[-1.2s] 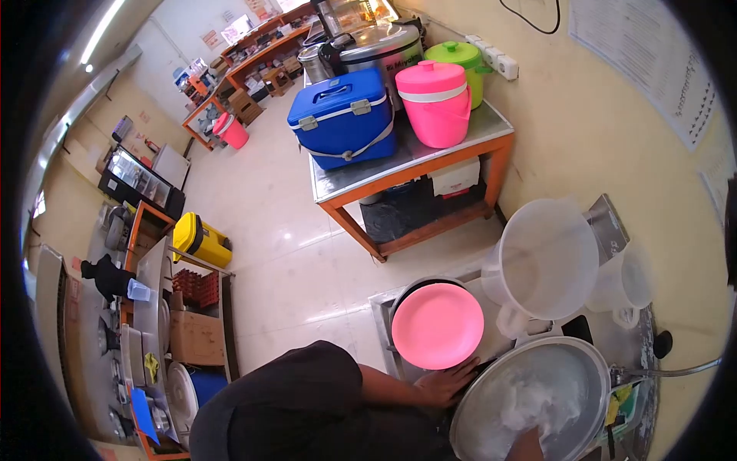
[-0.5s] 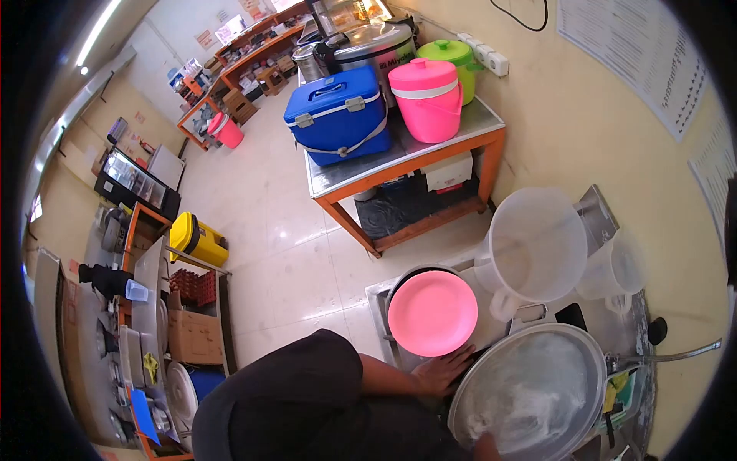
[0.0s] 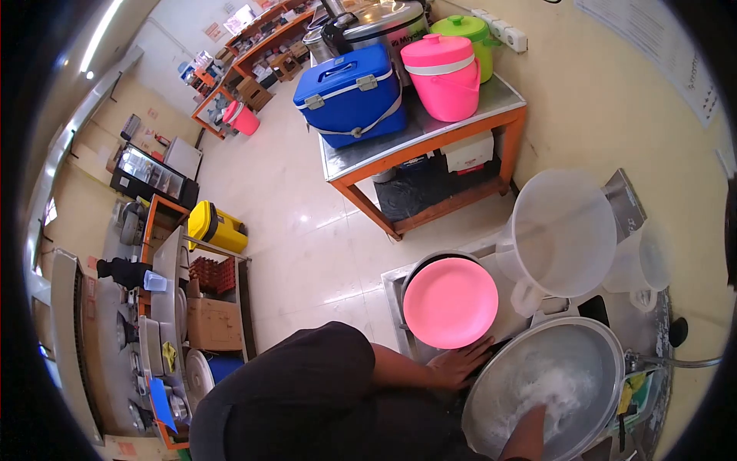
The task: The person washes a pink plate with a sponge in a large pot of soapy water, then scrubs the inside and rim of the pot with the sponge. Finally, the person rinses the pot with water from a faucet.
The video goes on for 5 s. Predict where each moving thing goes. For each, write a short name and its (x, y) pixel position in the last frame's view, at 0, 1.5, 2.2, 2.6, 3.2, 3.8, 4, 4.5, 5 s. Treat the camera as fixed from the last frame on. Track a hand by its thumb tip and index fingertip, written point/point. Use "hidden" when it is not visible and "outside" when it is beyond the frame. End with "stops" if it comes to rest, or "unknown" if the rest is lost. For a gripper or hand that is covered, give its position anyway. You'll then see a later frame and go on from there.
yellow sponge with scourer: hidden hidden (515, 339) (595, 340) (497, 349) hidden hidden hidden (507, 434)
right hand: (541, 376)/(545, 376) (552, 340)/(554, 343) (518, 344)/(523, 339) (609, 352)/(609, 343) (498, 347)/(503, 346) (545, 375)/(553, 375) (555, 395)/(563, 397) (487, 436)/(499, 438) (513, 428)/(508, 429)

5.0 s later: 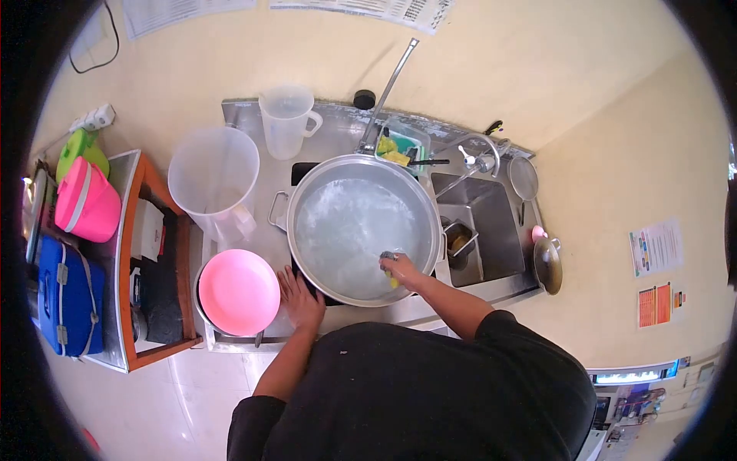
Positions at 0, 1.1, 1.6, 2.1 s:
yellow sponge with scourer: (390, 270) (419, 143) stops
left hand: (317, 291)/(297, 272) (315, 292)/(297, 271) (309, 257)/(302, 249) (270, 208)/(265, 201)
right hand: (380, 262)/(381, 268) (473, 198)/(468, 197) (438, 250)/(439, 246) (442, 248)/(445, 246)

